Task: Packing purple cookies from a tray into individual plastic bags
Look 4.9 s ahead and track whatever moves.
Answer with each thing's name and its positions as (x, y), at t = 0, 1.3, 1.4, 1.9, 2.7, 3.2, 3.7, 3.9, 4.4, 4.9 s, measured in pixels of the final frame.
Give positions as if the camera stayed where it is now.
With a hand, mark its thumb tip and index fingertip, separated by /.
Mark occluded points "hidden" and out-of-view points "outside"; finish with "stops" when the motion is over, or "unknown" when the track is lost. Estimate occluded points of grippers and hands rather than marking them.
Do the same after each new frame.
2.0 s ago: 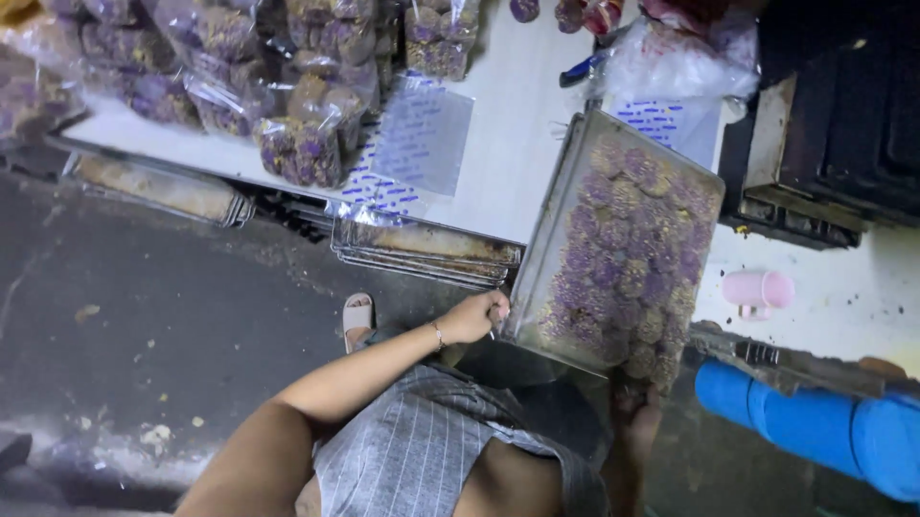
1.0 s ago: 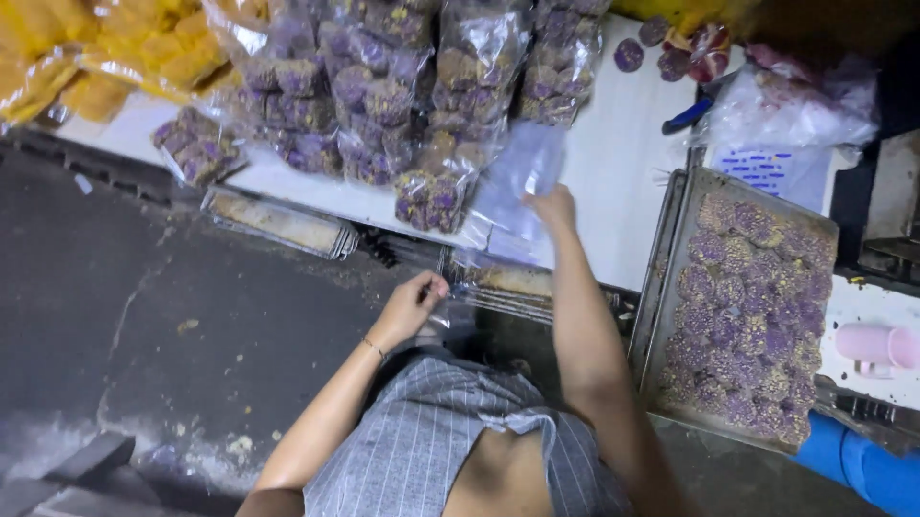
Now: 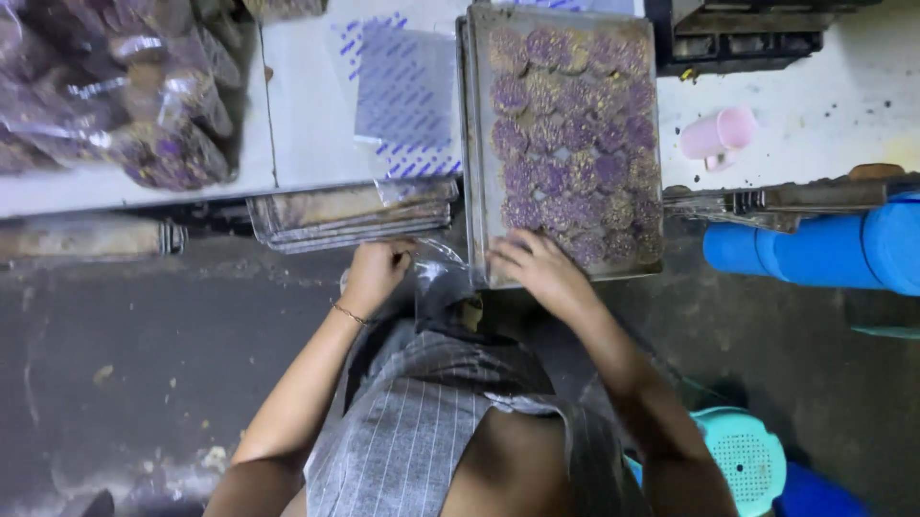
clear plastic bag: (438, 273) (488, 308) (499, 308) (497, 281) (536, 253) (542, 263) (509, 253) (498, 240) (383, 103) (283, 25)
stack of purple cookies: (575, 250) (607, 254) (607, 252) (524, 252) (532, 255) (538, 268) hidden hidden hidden hidden
stack of purple cookies: hidden hidden hidden (514, 149) (521, 132) (556, 167) (509, 233) (498, 216) hidden hidden
left hand: (410, 252)/(420, 249) (452, 299)/(469, 294) (459, 303)/(478, 297) (475, 280)/(495, 262) (502, 266)/(523, 215) (507, 268)/(520, 220) (488, 236)/(508, 192) (476, 214)/(501, 191) (348, 76)/(360, 72) (429, 142)/(428, 142)
right hand: (515, 273)/(491, 258) (584, 272)/(624, 238) (592, 267)/(604, 251) (517, 277)/(542, 232) (513, 145)/(515, 125) (548, 168)/(579, 113) (519, 245)/(502, 217) (502, 240)/(502, 225) (501, 187)/(499, 164) (480, 218)/(473, 213)

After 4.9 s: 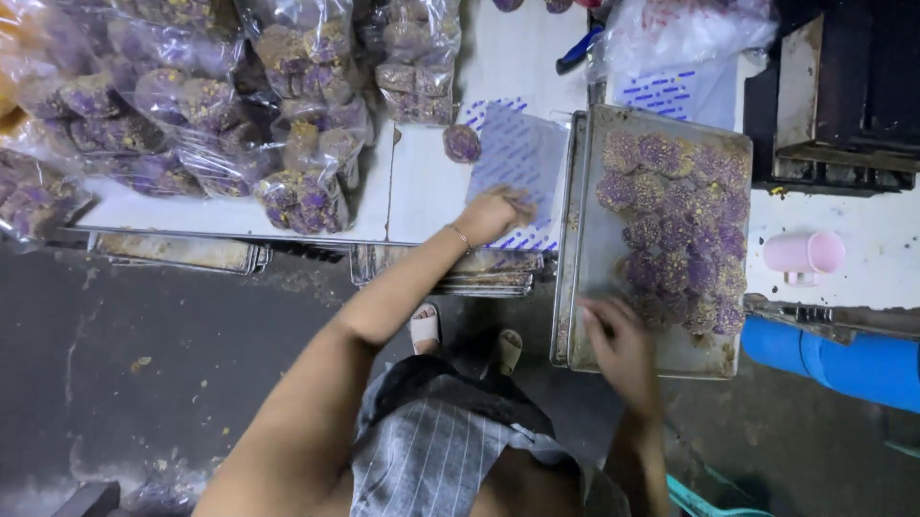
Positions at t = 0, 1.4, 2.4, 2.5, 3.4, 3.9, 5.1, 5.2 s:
clear plastic bag: (515, 194) (565, 403) (549, 365) (545, 359) (584, 355) (632, 382) (491, 282) (448, 207)
stack of purple cookies: hidden (730, 333) (705, 312) (687, 315) (599, 339) (646, 387) hidden hidden
left hand: (527, 221)/(525, 222) (544, 379)/(544, 374) (525, 345)/(541, 342) (525, 338)/(541, 339) (603, 345)/(639, 332) (634, 374)/(660, 337) (460, 282)/(452, 257) (413, 290)/(381, 266)
right hand: (584, 311)/(576, 304) (625, 365)/(618, 349) (686, 327)/(722, 304) (666, 327)/(707, 296) (605, 359)/(598, 327) (667, 322)/(668, 306) (498, 246)/(497, 243) (452, 182)/(452, 180)

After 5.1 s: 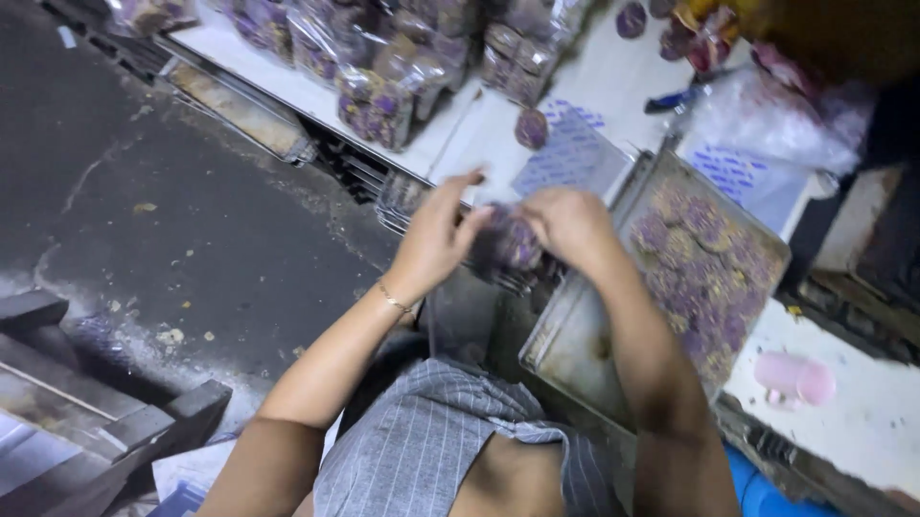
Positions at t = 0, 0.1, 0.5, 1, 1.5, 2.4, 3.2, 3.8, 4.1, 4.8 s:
clear plastic bag: (506, 241) (499, 165) (498, 79) stops
clear plastic bag: hidden hidden hidden (538, 261) (599, 408) (510, 400) (554, 366) (607, 345) (616, 341) (655, 396)
single purple cookie: (532, 129) (532, 129) (532, 129) (592, 327) (600, 338) (600, 338) hidden hidden hidden hidden
stack of purple cookies: hidden hidden hidden hidden (696, 349) (719, 305) (644, 347) (620, 343) (630, 363) (663, 424)
stack of purple cookies: hidden hidden hidden hidden hidden hidden (707, 341) (707, 341) (707, 341) (738, 348)
left hand: (484, 216)/(488, 191) (439, 204)/(420, 173) (374, 207)/(373, 201) (550, 307)/(551, 312) (595, 390)/(575, 390) (495, 364)/(506, 359) (571, 335)/(596, 327) (617, 335)/(641, 335) (660, 396)/(684, 390) (638, 387)/(668, 359)
right hand: (529, 212)/(528, 210) (515, 140)/(515, 140) (537, 92)/(570, 71) (574, 349)/(594, 335) (635, 392)/(626, 412) (691, 304)/(719, 287) (611, 348)/(669, 343) (613, 357)/(615, 321) (613, 352)/(611, 348) (711, 371)/(740, 321)

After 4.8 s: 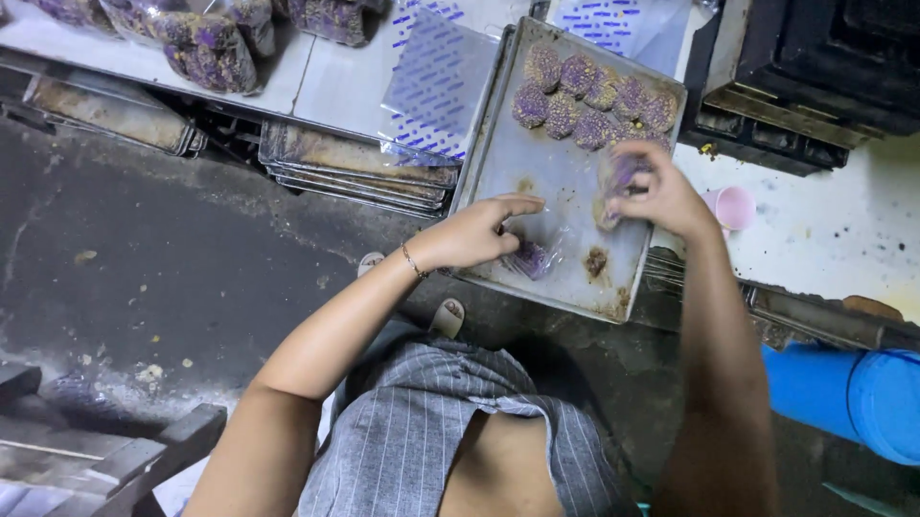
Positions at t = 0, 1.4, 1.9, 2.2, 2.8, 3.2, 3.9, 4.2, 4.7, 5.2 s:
stack of flat plastic bags: (438, 75) (438, 75) (437, 69) (436, 119) (417, 283) (390, 242) (392, 196) (385, 209) (399, 267) (432, 269)
clear plastic bag: (539, 247) (300, 30) stops
clear plastic bag: hidden hidden (438, 79) (445, 100) (450, 261) (408, 217) (410, 184) (403, 195) (441, 250) (476, 252)
stack of purple cookies: hidden (623, 186) (623, 186) (623, 186) (623, 186) (623, 186) (630, 182) (640, 190) (647, 141) (512, 173)
crumb-topped cookie: hidden (524, 109) (524, 109) (524, 109) (524, 109) (514, 112) (509, 190) (509, 190) (509, 190) (509, 181)
left hand: (510, 239)/(540, 207) (421, 122)/(425, 121) (434, 82)/(436, 77) (434, 73)/(447, 73) (466, 199)/(471, 207) (385, 185)/(396, 180) (387, 162)/(406, 162) (379, 175)/(402, 170) (402, 217)/(437, 203) (477, 219)/(482, 219)
right hand: (603, 215)/(618, 157) (515, 208)/(521, 178) (450, 84)/(449, 77) (474, 80)/(460, 73) (485, 193)/(502, 213) (513, 127)/(490, 104) (628, 178)/(650, 169) (622, 194)/(651, 178) (641, 169)/(646, 128) (507, 201)/(511, 156)

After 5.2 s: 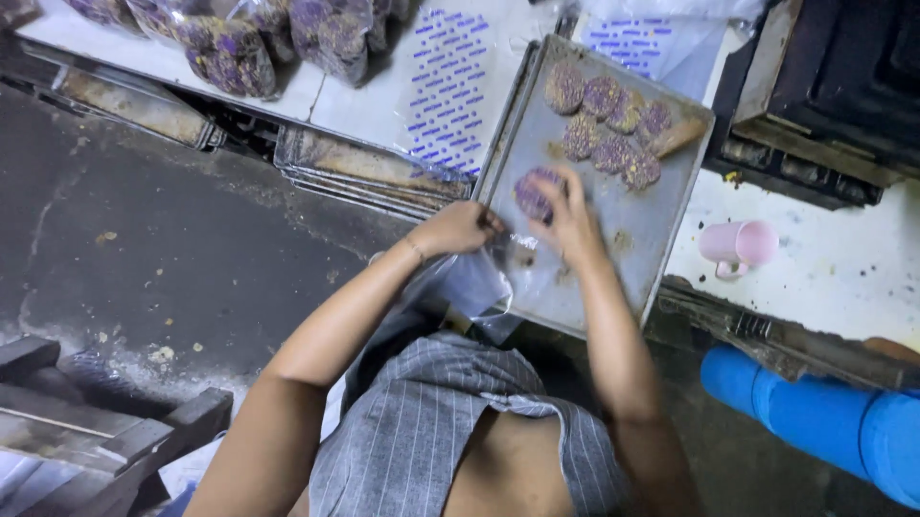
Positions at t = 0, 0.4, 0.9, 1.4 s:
stack of flat plastic bags: (450, 287) (438, 268) (462, 271) (460, 270)
clear plastic bag: (496, 273) (516, 271) (504, 258) (529, 223)
stack of purple cookies: (538, 195) (511, 233) (515, 229) (521, 223)
left hand: (499, 240)/(504, 239) (491, 226)/(521, 215) (519, 226)/(557, 213) (500, 220)/(537, 186)
right hand: (531, 223)/(538, 180) (511, 255)/(499, 218) (519, 247)/(515, 247) (599, 173)/(566, 136)

